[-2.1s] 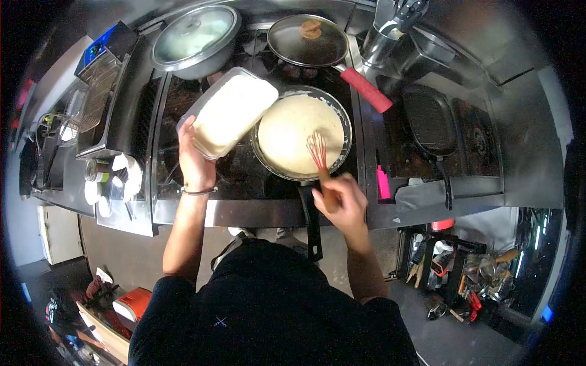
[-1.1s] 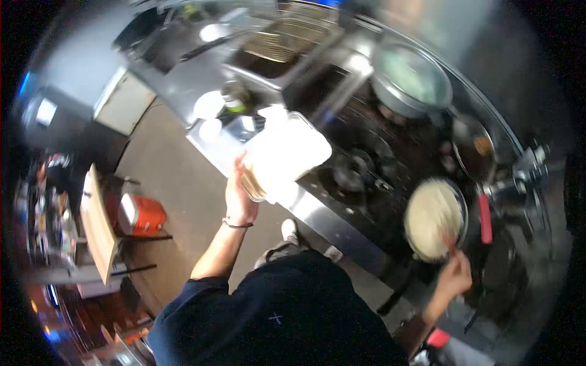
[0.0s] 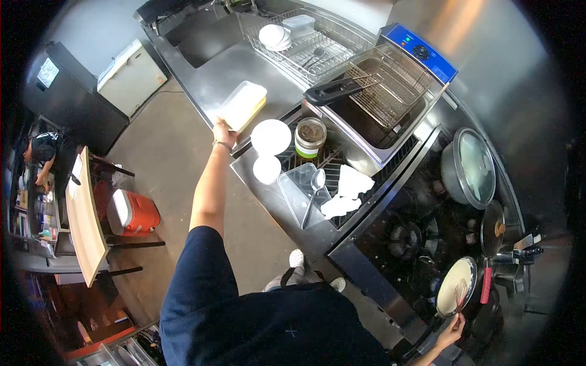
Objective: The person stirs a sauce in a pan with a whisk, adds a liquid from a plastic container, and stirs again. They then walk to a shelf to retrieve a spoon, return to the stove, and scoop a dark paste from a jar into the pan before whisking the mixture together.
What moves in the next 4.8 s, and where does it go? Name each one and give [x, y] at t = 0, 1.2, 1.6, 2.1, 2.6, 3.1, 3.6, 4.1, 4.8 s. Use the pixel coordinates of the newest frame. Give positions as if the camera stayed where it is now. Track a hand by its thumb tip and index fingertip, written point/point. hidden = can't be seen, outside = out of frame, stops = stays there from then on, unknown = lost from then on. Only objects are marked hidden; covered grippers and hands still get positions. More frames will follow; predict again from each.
clear rectangular plastic container of cream: [242, 106] [259, 107] stops
red whisk with wooden handle: [459, 305] [464, 303] [463, 319] [468, 323] [477, 315] [478, 310] [473, 305] [479, 296] [470, 313]
left hand: [217, 115]/[228, 112] [205, 106]/[206, 106] [399, 300]/[396, 300] [427, 339]/[420, 339] [423, 336]/[417, 337] stops
right hand: [458, 315]/[459, 314] [459, 313]/[460, 312] [461, 322]/[461, 322] [462, 330]/[465, 327] [478, 317]/[476, 316] [485, 310]/[481, 309] [483, 305]/[480, 304] [483, 303]/[479, 302] [481, 312]/[477, 311]

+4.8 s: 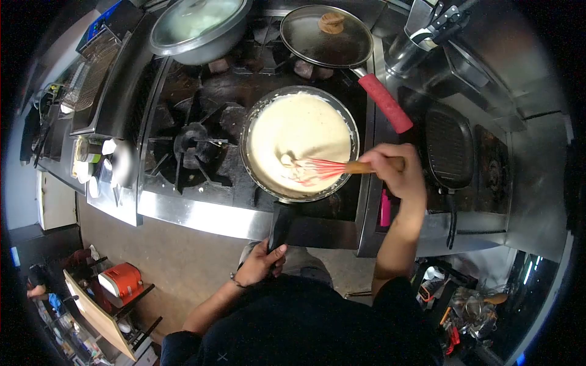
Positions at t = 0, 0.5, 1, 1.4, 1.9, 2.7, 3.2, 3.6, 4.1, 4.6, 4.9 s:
red whisk with wooden handle: [345, 167] [346, 137] [369, 142] [331, 138] [332, 160] [343, 178] [304, 183] [301, 196] [295, 196] [295, 196] hidden
left hand: [285, 247]/[282, 251] [285, 247]/[283, 250] [286, 247]/[282, 251] [287, 246]/[282, 251] [286, 247]/[282, 251] [286, 247]/[282, 251] [287, 247]/[284, 250] [284, 248]/[284, 249] [253, 259]/[261, 258] [209, 329]/[213, 324] [214, 362]/[217, 358]
right hand: [376, 151]/[371, 154] [371, 143]/[366, 145] [384, 140]/[377, 143] [365, 139]/[362, 140] [361, 148]/[356, 154] [344, 194]/[342, 189] [321, 207]/[321, 200] [301, 238]/[300, 218] [354, 248]/[353, 228] [242, 354]/[234, 354] outside

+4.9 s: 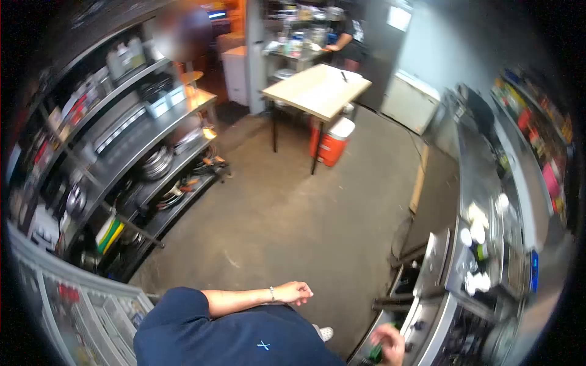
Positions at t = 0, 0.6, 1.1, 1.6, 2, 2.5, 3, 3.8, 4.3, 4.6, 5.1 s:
left hand: [312, 294]/[310, 295] [202, 245]/[202, 247] [179, 273]/[181, 274] [130, 241]/[132, 242] [142, 251]/[144, 253] [142, 239]/[144, 241] [146, 243]/[149, 244] [139, 228]/[141, 229] [136, 222]/[138, 224] [136, 221]/[138, 223] [135, 215]/[137, 217]
right hand: [399, 339]/[385, 344] [260, 203]/[262, 202] [180, 151]/[179, 153] [115, 138]/[116, 140] [111, 131]/[113, 133] [108, 135]/[109, 131] [99, 146]/[100, 145] [97, 145]/[97, 145] [97, 146]/[97, 146] [96, 146]/[97, 146] [102, 144]/[102, 145]

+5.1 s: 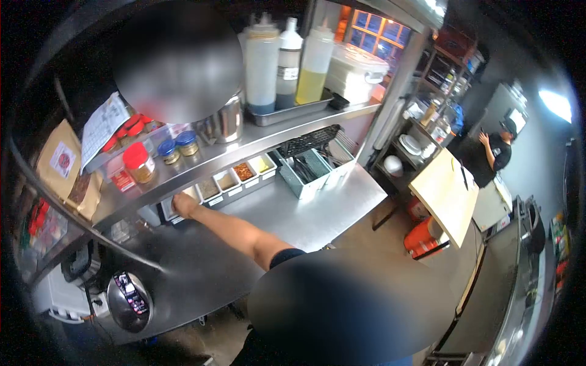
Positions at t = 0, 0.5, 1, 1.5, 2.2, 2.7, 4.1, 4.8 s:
left hand: [232, 321]/[234, 323] [252, 303]/[252, 306] [335, 325]/[331, 326] [400, 354]/[396, 352] outside unknown
right hand: [177, 206]/[177, 206] [311, 240]/[311, 241] outside outside unknown

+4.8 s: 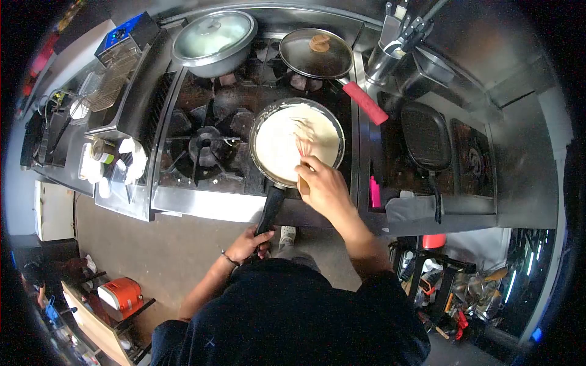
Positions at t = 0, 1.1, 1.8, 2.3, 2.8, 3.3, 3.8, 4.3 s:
red whisk with wooden handle: [304, 163] [308, 171] [314, 165] [312, 144] [332, 149] [308, 178] [314, 164] [314, 164]
left hand: [272, 233]/[270, 235] [273, 233]/[272, 235] [272, 232]/[272, 235] [269, 226]/[275, 231] [268, 228]/[272, 233] [268, 227]/[270, 228] [220, 258]/[227, 256] [187, 336]/[190, 334]
right hand: [297, 183]/[296, 173] [314, 184]/[313, 175] [314, 176]/[315, 165] [322, 152]/[321, 148] [332, 159]/[332, 152] [314, 208]/[296, 193] [247, 223]/[246, 219] [213, 282]/[216, 277]

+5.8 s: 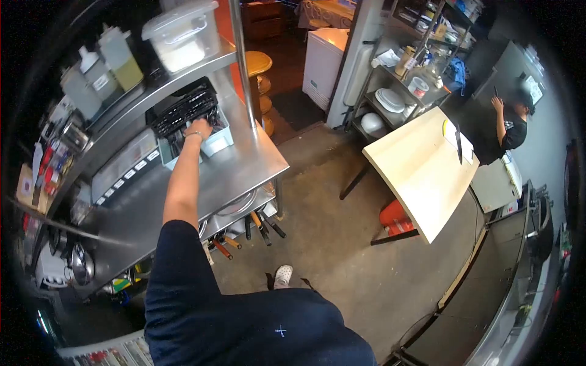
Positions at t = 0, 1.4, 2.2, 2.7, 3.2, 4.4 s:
metal spoon: hidden [274, 154] outside outside hidden hidden
left hand: [209, 127]/[204, 125] [267, 174]/[271, 175] outside outside outside outside
right hand: [348, 332]/[346, 332] [349, 312]/[348, 315] outside outside unknown

